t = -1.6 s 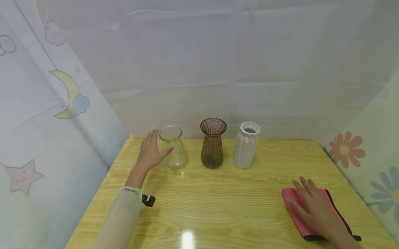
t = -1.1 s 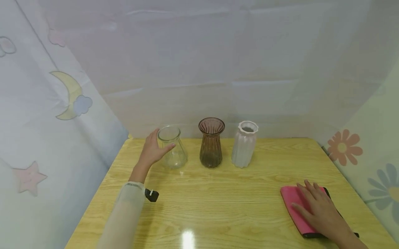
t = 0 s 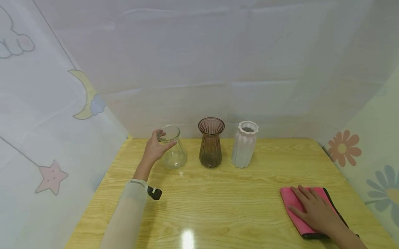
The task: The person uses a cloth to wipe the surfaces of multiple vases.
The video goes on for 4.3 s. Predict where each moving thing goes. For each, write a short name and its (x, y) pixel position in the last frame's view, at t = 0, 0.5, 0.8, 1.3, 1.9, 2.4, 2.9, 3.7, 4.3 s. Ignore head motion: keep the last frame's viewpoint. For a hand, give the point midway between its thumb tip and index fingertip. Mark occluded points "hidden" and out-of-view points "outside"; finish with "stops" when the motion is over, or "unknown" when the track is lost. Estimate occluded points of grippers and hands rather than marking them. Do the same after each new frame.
clear glass vase: (173, 147) (173, 148) (174, 149) (175, 153) (177, 156) (182, 162) (189, 166) (193, 170) (193, 170)
pink cloth with black trim: (314, 212) (314, 212) (314, 211) (309, 204) (275, 183) (255, 178) (239, 173) (222, 172) (212, 176)
left hand: (172, 135) (173, 136) (173, 138) (174, 140) (177, 145) (183, 150) (191, 154) (196, 158) (198, 158)
right hand: (295, 199) (294, 198) (295, 200) (293, 196) (268, 187) (251, 182) (236, 177) (217, 176) (206, 177)

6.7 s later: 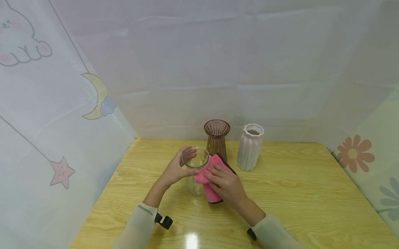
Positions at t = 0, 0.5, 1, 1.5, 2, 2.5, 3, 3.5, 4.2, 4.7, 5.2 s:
pink cloth with black trim: (215, 178) (216, 186) (217, 193) (220, 173) (214, 176) (213, 183) (216, 191) (217, 182) (212, 177) (213, 184) (215, 190)
right hand: (208, 178) (208, 186) (209, 190) (211, 174) (206, 177) (205, 182) (205, 190) (210, 181) (203, 178) (204, 184) (205, 189)

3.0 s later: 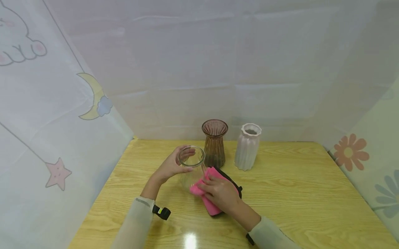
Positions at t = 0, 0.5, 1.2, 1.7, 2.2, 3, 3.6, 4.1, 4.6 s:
pink cloth with black trim: (214, 191) (215, 182) (210, 177) (211, 184) (213, 190) (216, 177) (210, 176) (210, 184) (211, 192)
right hand: (204, 190) (208, 181) (201, 178) (202, 184) (203, 189) (210, 176) (201, 174) (202, 182) (201, 190)

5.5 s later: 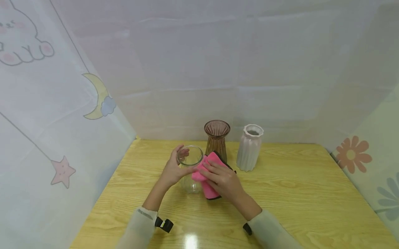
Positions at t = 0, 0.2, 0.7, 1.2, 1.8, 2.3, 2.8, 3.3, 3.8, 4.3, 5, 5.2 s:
pink cloth with black trim: (213, 175) (210, 176) (210, 181) (213, 189) (215, 193) (217, 176) (212, 174) (211, 182) (215, 191) (216, 189) (211, 174) (211, 177)
right hand: (205, 175) (202, 174) (203, 180) (203, 186) (205, 189) (211, 174) (204, 173) (204, 179) (204, 188) (207, 185) (204, 174) (204, 175)

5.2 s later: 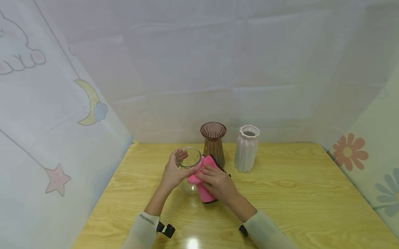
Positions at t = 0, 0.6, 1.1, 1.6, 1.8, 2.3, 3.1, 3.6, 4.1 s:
pink cloth with black trim: (208, 179) (211, 191) (212, 194) (212, 176) (209, 173) (207, 179) (211, 192) (212, 195) (211, 175)
right hand: (201, 178) (201, 188) (202, 191) (205, 176) (202, 174) (199, 177) (201, 190) (201, 192) (204, 177)

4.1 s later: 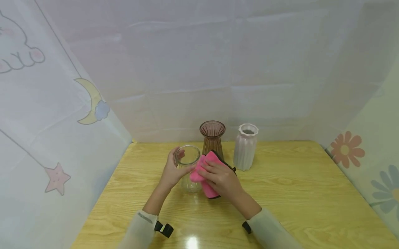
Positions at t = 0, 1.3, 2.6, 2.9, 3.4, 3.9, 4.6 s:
pink cloth with black trim: (211, 174) (210, 191) (206, 175) (204, 179) (207, 187) (209, 192) (210, 174)
right hand: (204, 176) (200, 190) (199, 177) (197, 179) (198, 186) (198, 190) (205, 175)

